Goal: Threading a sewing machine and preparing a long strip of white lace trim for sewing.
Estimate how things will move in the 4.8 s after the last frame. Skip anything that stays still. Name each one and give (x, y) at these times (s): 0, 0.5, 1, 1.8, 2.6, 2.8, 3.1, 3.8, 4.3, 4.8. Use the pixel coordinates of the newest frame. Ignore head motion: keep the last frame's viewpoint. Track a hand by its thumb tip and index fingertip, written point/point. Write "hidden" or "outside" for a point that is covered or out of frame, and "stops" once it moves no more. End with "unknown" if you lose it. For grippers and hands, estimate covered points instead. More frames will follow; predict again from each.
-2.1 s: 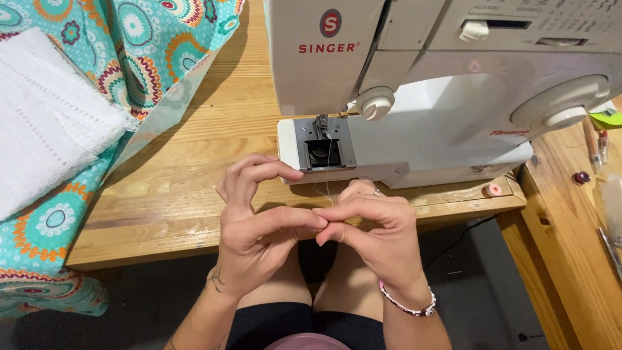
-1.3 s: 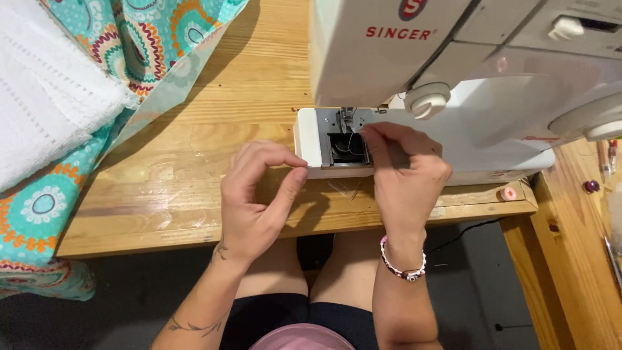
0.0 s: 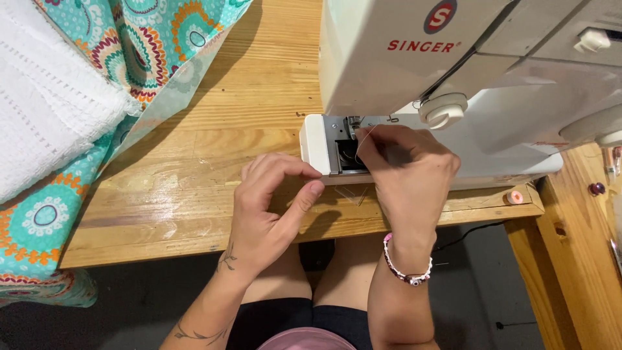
left hand: (320, 182)/(319, 176) (321, 182)/(320, 177) (322, 182)/(321, 176) (322, 183)/(321, 178) (322, 182)/(320, 177) (322, 182)/(320, 176) (324, 182)/(321, 177) (324, 182)/(320, 177) (327, 170)/(324, 165) (363, 127)/(362, 124)
right hand: (362, 131)/(365, 128) (362, 130)/(367, 130) (364, 129)/(366, 128) (361, 131)/(365, 129) (366, 131)/(367, 128) (364, 130)/(367, 127) (362, 129)/(366, 126) (364, 131)/(366, 127) (357, 130)/(364, 118) (351, 157)/(366, 127)

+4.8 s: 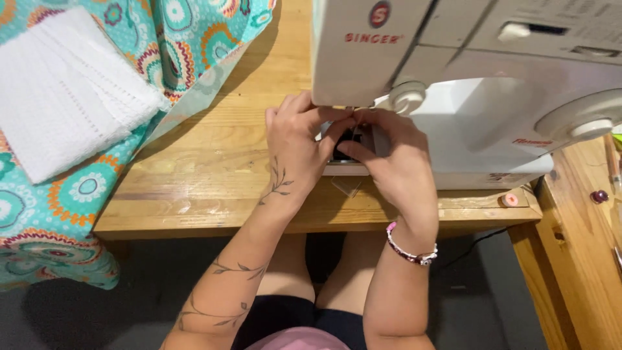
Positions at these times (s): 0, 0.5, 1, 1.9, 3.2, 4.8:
white sewing thread: (354, 128) (333, 116) (323, 122) (350, 132) (351, 167) hidden
left hand: (350, 119)/(347, 116) (308, 94)/(322, 98) (268, 106)/(279, 116) (307, 137)/(293, 165) (352, 193)/(330, 198) (321, 171)/(312, 129)
right hand: (339, 145)/(353, 120) (388, 141)/(361, 130) (362, 134)/(357, 124) (362, 123)/(366, 119) (374, 138)/(353, 136) (510, 196)/(518, 192)

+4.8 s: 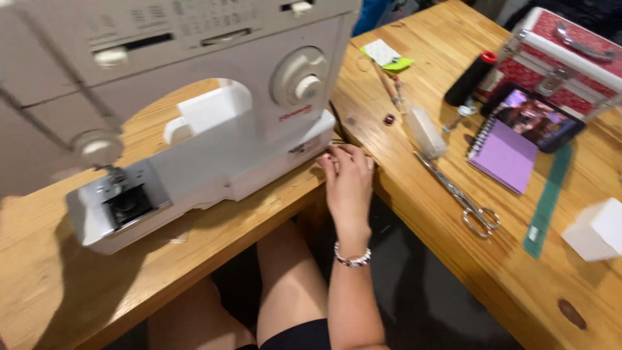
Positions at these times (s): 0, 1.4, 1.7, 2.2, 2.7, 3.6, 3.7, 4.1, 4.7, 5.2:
pink thread bobbin: hidden (96, 212) (101, 208) (133, 200) (131, 200) (119, 206) (124, 204) (121, 202) (133, 200) (133, 200)
left hand: (156, 231)/(118, 198) (65, 249)/(68, 252) (73, 253)/(75, 250) (95, 260)/(96, 257) (106, 255)/(104, 256) (101, 166)/(91, 161) (117, 164)/(100, 154) (133, 159)/(116, 131) (104, 160)/(97, 153) (82, 166)/(110, 152)
right hand: (322, 159)/(329, 151) (107, 206)/(97, 218) (130, 190)/(120, 201) (178, 186)/(176, 207) (171, 191)/(166, 213) (159, 184)/(151, 201) (173, 193)/(156, 204) (141, 194)/(136, 214) (172, 195)/(164, 205) (298, 120)/(305, 126)

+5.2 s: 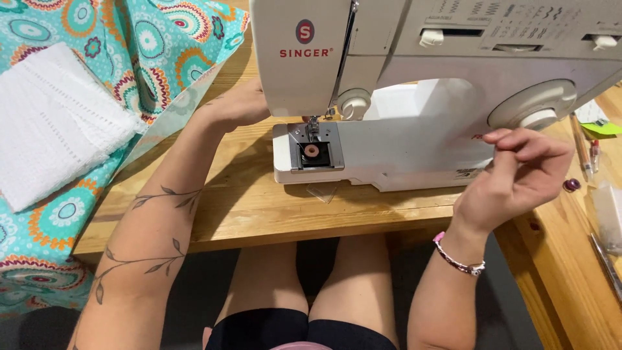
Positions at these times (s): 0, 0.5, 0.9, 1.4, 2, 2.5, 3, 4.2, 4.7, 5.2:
left hand: (296, 108)/(312, 105) (297, 127)/(309, 111) (304, 116)/(309, 110) (307, 133)/(302, 126) (305, 122)/(310, 106) (302, 114)/(304, 96) (293, 91)/(299, 101) (271, 103)/(265, 110) (250, 116)/(240, 124) (279, 71)/(263, 85)
right hand: (504, 147)/(519, 157) (382, 168)/(370, 158) (314, 166)/(300, 137) (309, 163)/(301, 135) (313, 162)/(304, 138) (309, 163)/(304, 141) (391, 157)/(378, 147) outside outside unknown

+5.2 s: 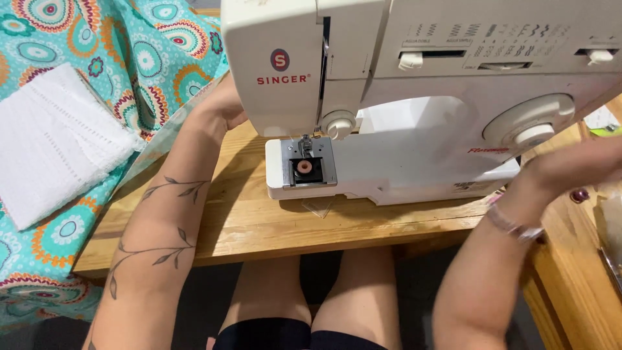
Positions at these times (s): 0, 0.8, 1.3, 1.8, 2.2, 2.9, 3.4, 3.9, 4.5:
white sewing thread: hidden (306, 202) (307, 204) (309, 227) (303, 208) (312, 212) (293, 192) (283, 142) hidden
left hand: (269, 87)/(253, 101) (311, 241)/(292, 258) (314, 242)/(285, 267) (298, 256)/(283, 285) (281, 252)/(296, 259) (300, 286)/(291, 284) (294, 212)/(300, 211) (272, 145)/(259, 150) (308, 114)/(312, 104)

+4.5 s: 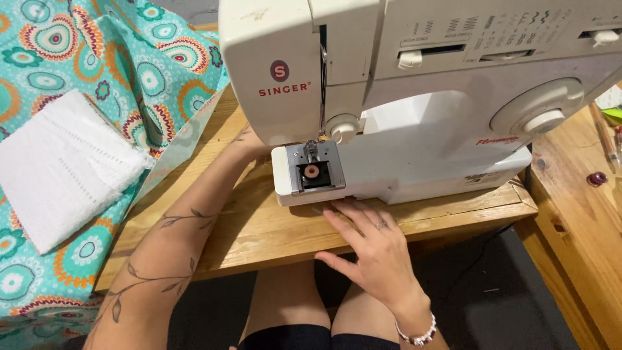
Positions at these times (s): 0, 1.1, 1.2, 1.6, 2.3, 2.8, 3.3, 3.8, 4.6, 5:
clear plastic bobbin cover: (324, 209) (313, 204) (316, 203) (313, 189) (316, 177) stops
left hand: (311, 119)/(314, 110) (302, 132)/(307, 117) (303, 153)/(309, 129) (307, 191)/(314, 146) (301, 188)/(315, 145) (302, 185)/(309, 145) (276, 163)/(267, 135) (278, 229)/(274, 227) (280, 220)/(278, 224) (282, 224)/(279, 227)
right hand: (318, 251)/(326, 214) (317, 208)/(318, 216) (318, 206)/(319, 215) (319, 195)/(318, 193) (329, 186)/(371, 140) (362, 215)/(410, 172) (388, 227)/(411, 195) (433, 167)/(422, 161) (441, 160)/(434, 169) (428, 159)/(424, 160)

